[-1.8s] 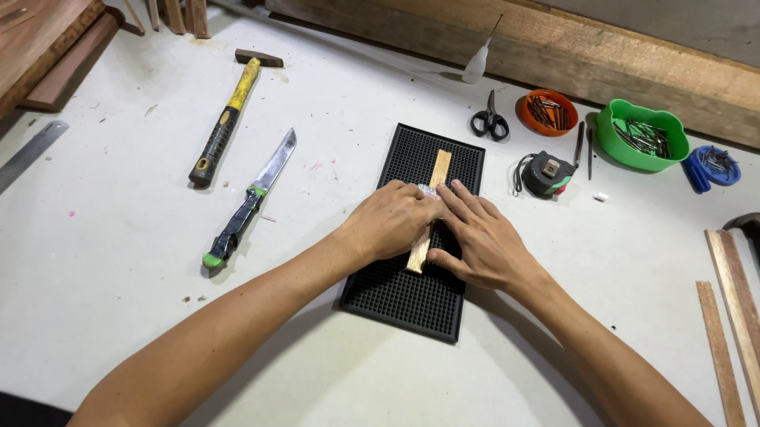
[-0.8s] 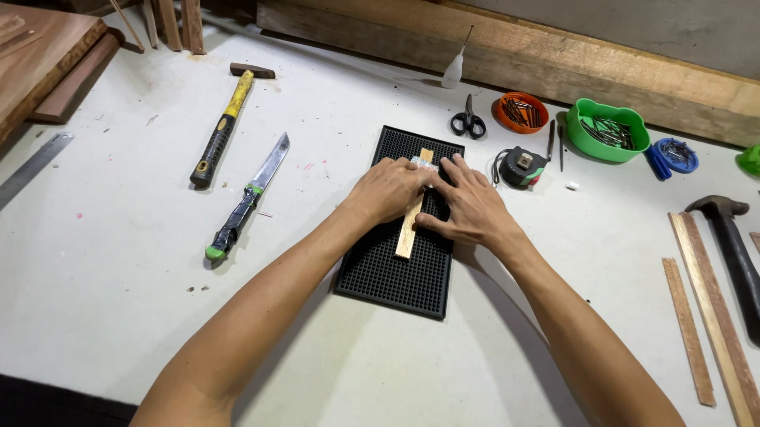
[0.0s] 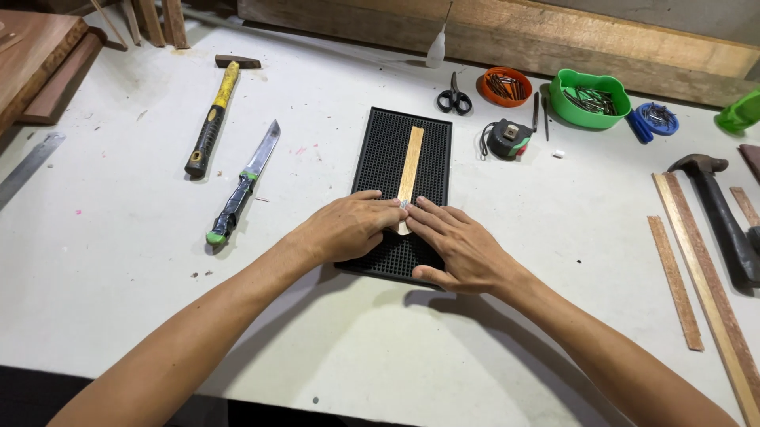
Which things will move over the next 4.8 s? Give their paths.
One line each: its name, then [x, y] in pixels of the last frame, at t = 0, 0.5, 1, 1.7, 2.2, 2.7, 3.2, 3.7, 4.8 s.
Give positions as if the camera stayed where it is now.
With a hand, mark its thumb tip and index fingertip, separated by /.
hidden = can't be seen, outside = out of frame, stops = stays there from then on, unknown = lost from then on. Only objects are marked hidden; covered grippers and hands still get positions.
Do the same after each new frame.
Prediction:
folded piece of sandpaper: [404, 212] [406, 160] [408, 140] [399, 217] [406, 174] [412, 134] [405, 169] [401, 207] [384, 134]
left hand: [380, 225]/[401, 221] [386, 159]/[406, 152] [390, 144]/[401, 140] [380, 238]/[394, 231] [401, 189]/[401, 186] [404, 144]/[408, 143] [401, 190]/[399, 186] [390, 224]/[395, 223] [371, 129]/[373, 126]
right hand: [411, 273]/[414, 217] [408, 196]/[417, 159] [403, 184]/[416, 139] [397, 286]/[411, 223] [407, 213]/[416, 173] [402, 191]/[420, 133] [401, 223]/[413, 171] [397, 271]/[410, 213] [396, 148]/[395, 115]

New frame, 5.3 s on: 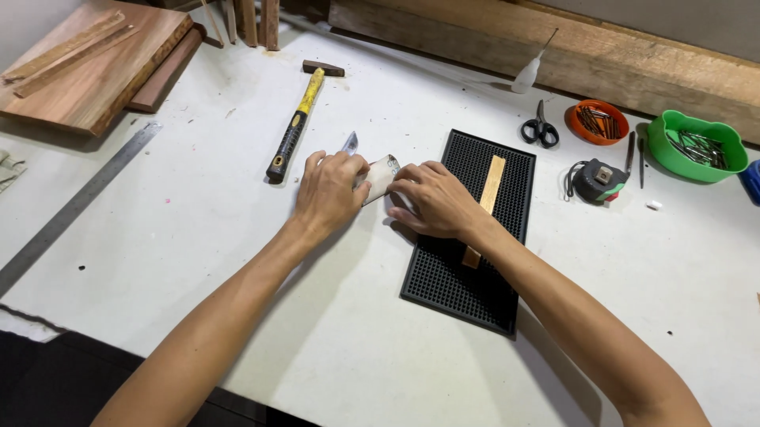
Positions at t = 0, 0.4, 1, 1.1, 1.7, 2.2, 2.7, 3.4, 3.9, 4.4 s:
short pale wooden strip: [486, 208] [486, 208] [486, 216] [487, 212] [468, 209] [564, 267] [717, 365] outside outside outside
folded piece of sandpaper: [378, 178] [396, 175] [374, 181] stops
left hand: [368, 184]/[364, 173] [398, 196]/[392, 183] [479, 239]/[466, 229] [473, 229]/[469, 227] [457, 233]/[454, 232] [550, 290]/[552, 270] [726, 410]/[717, 344] outside outside [737, 377]/[691, 368]
right hand: [389, 215]/[390, 191] [465, 210]/[463, 195] [509, 244]/[504, 223] [508, 246]/[505, 219] [478, 235]/[483, 201] [567, 271]/[590, 270] [757, 381]/[739, 346] outside outside [757, 360]/[757, 351]

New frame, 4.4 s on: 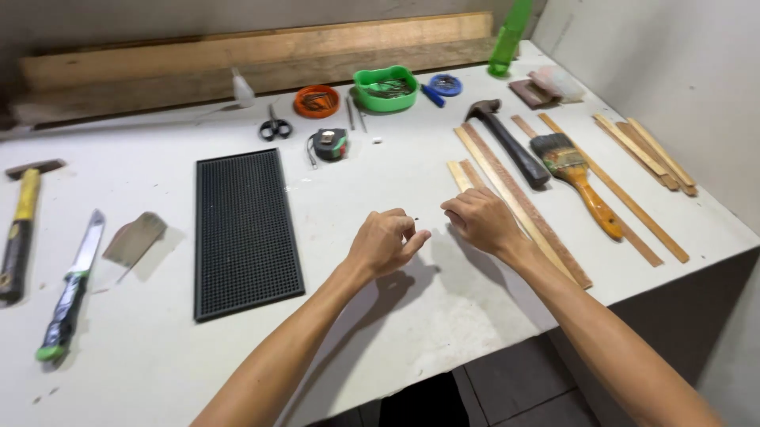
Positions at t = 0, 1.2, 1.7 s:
left hand: [427, 234]/[408, 245] outside outside
right hand: [448, 216]/[447, 210] outside outside

